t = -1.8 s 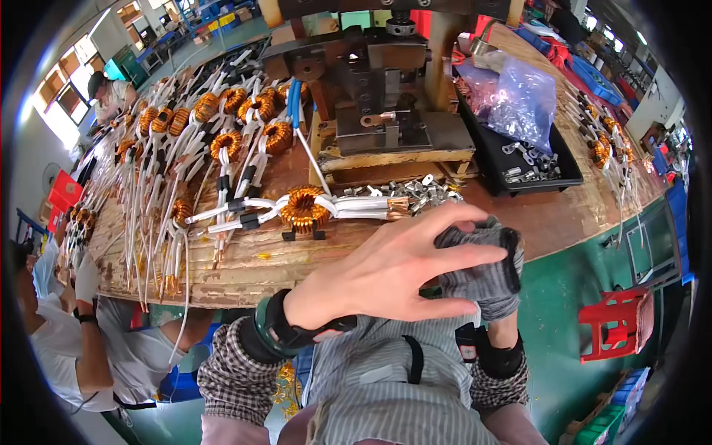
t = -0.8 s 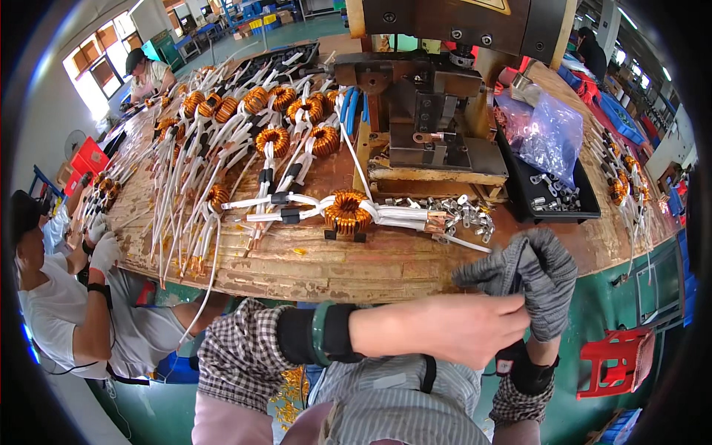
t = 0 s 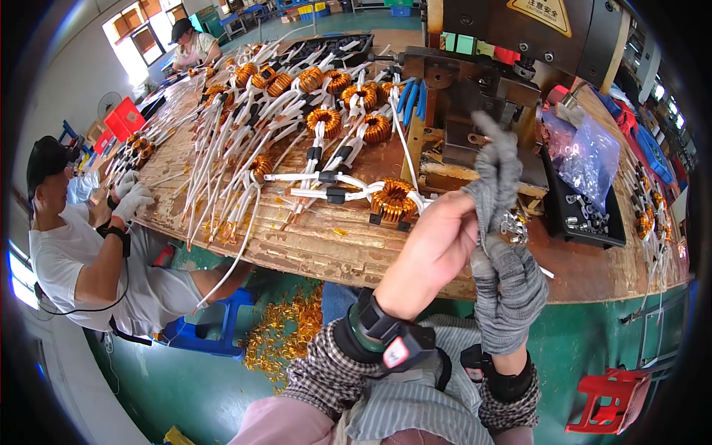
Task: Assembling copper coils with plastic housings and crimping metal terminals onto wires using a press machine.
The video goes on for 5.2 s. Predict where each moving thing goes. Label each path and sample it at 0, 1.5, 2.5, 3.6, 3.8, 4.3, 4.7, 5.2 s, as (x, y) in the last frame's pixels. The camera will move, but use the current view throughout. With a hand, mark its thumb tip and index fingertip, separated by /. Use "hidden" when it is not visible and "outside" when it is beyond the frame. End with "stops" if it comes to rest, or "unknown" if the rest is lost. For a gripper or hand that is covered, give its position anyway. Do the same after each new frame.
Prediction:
copper toroidal coil with white leads: (393, 200) (393, 200) (393, 200) (369, 187) (370, 208) (381, 217) (382, 219) (385, 224)
left hand: (478, 192)/(497, 186) (468, 195)/(469, 159) (364, 174)/(378, 169) (442, 222)/(448, 199) (442, 234)/(445, 214) (435, 257)/(440, 239) (440, 260)/(445, 243) (435, 267)/(443, 250)
right hand: (477, 259)/(488, 243) (408, 293)/(420, 273) (435, 255)/(445, 226) (470, 257)/(475, 253) (478, 287)/(484, 281) (448, 266)/(456, 248) (464, 276)/(466, 266) (486, 240)/(488, 240)

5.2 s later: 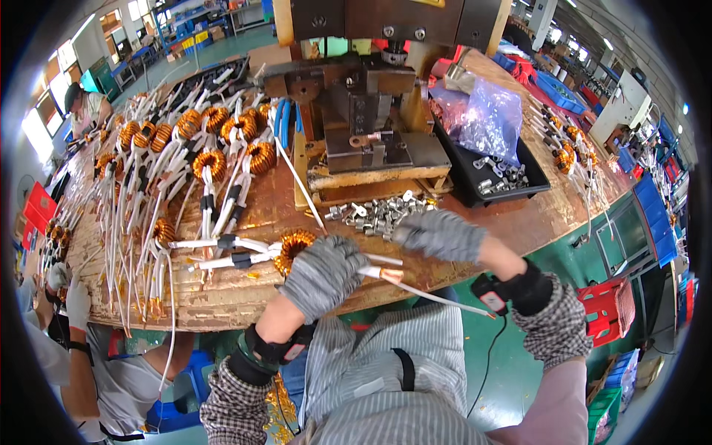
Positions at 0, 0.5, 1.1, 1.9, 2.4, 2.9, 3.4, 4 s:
copper toroidal coil with white leads: (295, 253) (283, 267) (289, 270) (303, 261) (303, 266) (306, 262) (298, 259) (288, 255)
small copper ring terminal: (359, 140) (359, 140) (359, 140) (352, 147) (347, 142) (343, 141) stops
left hand: (357, 279)/(358, 261) (353, 318)/(360, 306) (346, 304)/(355, 291) (346, 149)/(334, 143) (331, 141)/(328, 139) (322, 143)/(318, 142) (358, 280)/(364, 239) (353, 285)/(352, 271)
right hand: (398, 238)/(401, 235) (363, 284)/(345, 289) (367, 299)/(351, 273) (358, 285)/(358, 273) (360, 287)/(357, 273) (360, 286)/(360, 275) (365, 281)/(371, 271) (387, 264)/(393, 260)

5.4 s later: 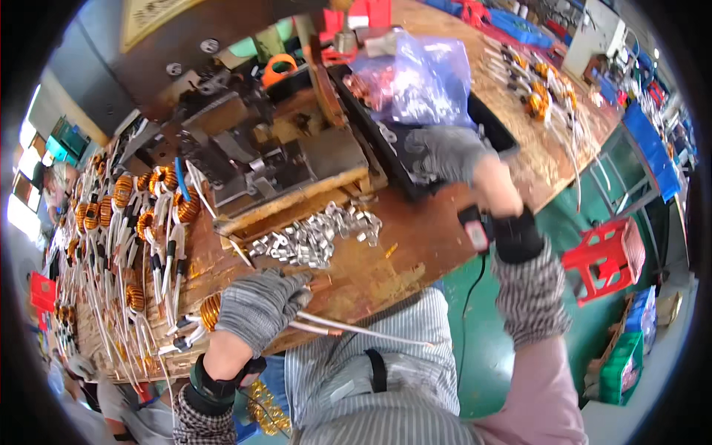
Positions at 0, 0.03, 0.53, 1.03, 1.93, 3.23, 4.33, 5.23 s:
copper toroidal coil with white leads: (212, 311) (215, 307) (214, 315) (215, 319) (213, 317) hidden (156, 253) (158, 224)
silver ring terminal lug: hidden hidden hidden (397, 173) (327, 267) (308, 280) (290, 200) (276, 166)
left hand: (304, 294)/(297, 283) (305, 293)/(299, 281) (296, 279)/(293, 265) (306, 279)/(304, 264) (305, 279)/(302, 261) (269, 303)/(263, 277) (181, 265)/(161, 228) (179, 245)/(164, 218)
right hand: (425, 166)/(424, 158) (431, 168)/(429, 162) (413, 162)/(405, 157) (414, 153)/(413, 150) (348, 266)/(350, 260) (317, 283)/(310, 274) (302, 193)/(291, 189) (286, 160)/(280, 155)

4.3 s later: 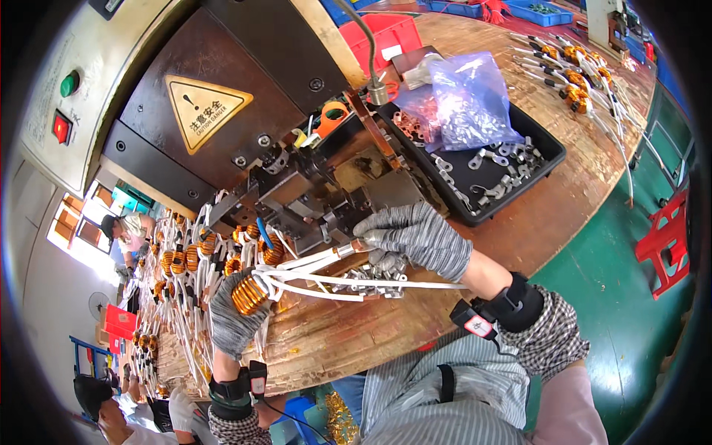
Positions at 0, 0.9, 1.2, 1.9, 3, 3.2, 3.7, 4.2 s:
copper toroidal coil with white leads: (249, 294) (248, 270) (249, 272) (251, 277) (294, 367) (342, 364) (530, 263) (604, 191)
silver ring terminal lug: (360, 245) (346, 215) (336, 220) (345, 224) hidden hidden hidden hidden
left hand: (271, 301)/(251, 273) (268, 285)/(252, 263) (269, 284)/(252, 264) (270, 287)/(253, 265) (279, 373)/(270, 358) (296, 380)/(300, 360) (278, 371)/(270, 366) (279, 258)/(265, 243)
right hand: (369, 238)/(360, 235) (354, 209)/(348, 205) (356, 210)/(352, 205) (451, 157)/(447, 156) (345, 386)/(335, 341) (365, 383)/(368, 354) (520, 303)/(517, 287) (603, 223)/(586, 232)

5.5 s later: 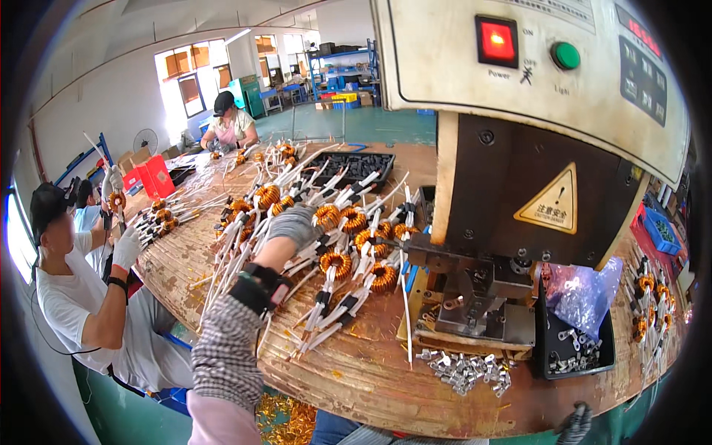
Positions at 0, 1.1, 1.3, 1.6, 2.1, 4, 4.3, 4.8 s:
copper toroidal coil with white leads: (287, 211) (179, 211) (196, 280) (317, 335) (325, 292) (377, 349) (374, 352) (371, 355)
left hand: (325, 227)/(313, 209) (193, 221)/(175, 195) (399, 228)/(384, 191) (430, 309)/(420, 268) (296, 309)/(323, 287) (403, 407)/(397, 389) (413, 396)/(404, 388) (424, 395)/(428, 385)
right hand: (581, 408)/(576, 404) (551, 404)/(554, 393) (471, 416)/(479, 399) (376, 423)/(409, 359) (388, 392)/(391, 365) (421, 386)/(431, 380) (556, 342)/(567, 335) (573, 336)/(575, 333)

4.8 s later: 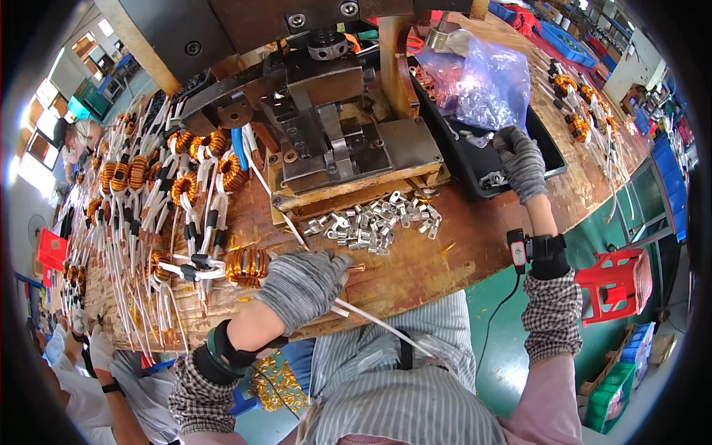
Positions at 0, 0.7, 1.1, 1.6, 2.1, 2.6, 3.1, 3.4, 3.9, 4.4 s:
copper toroidal coil with white leads: (247, 267) (243, 270) (237, 282) (237, 282) (237, 281) (240, 285) (240, 281) (233, 286) (209, 206) (214, 186)
silver ring terminal lug: hidden hidden (398, 237) (361, 272) (359, 269) (350, 277) (345, 266) (357, 251) (352, 164) (335, 154)
left hand: (341, 278)/(342, 264) (348, 269)/(352, 256) (341, 278)/(340, 266) (340, 276)/(340, 264) (343, 278)/(342, 263) (336, 291)/(345, 256) (261, 305)/(240, 259) (264, 298)/(233, 260) (237, 231)/(204, 190) (234, 215)/(208, 176)
right hand: (496, 143)/(497, 139) (466, 141)/(469, 132) (406, 245)/(408, 233) (372, 280)/(370, 274) (375, 273)/(372, 266) (367, 281)/(356, 267) (358, 262)/(350, 257) (372, 250)/(362, 237) (366, 161)/(357, 153) (366, 148)/(359, 142)

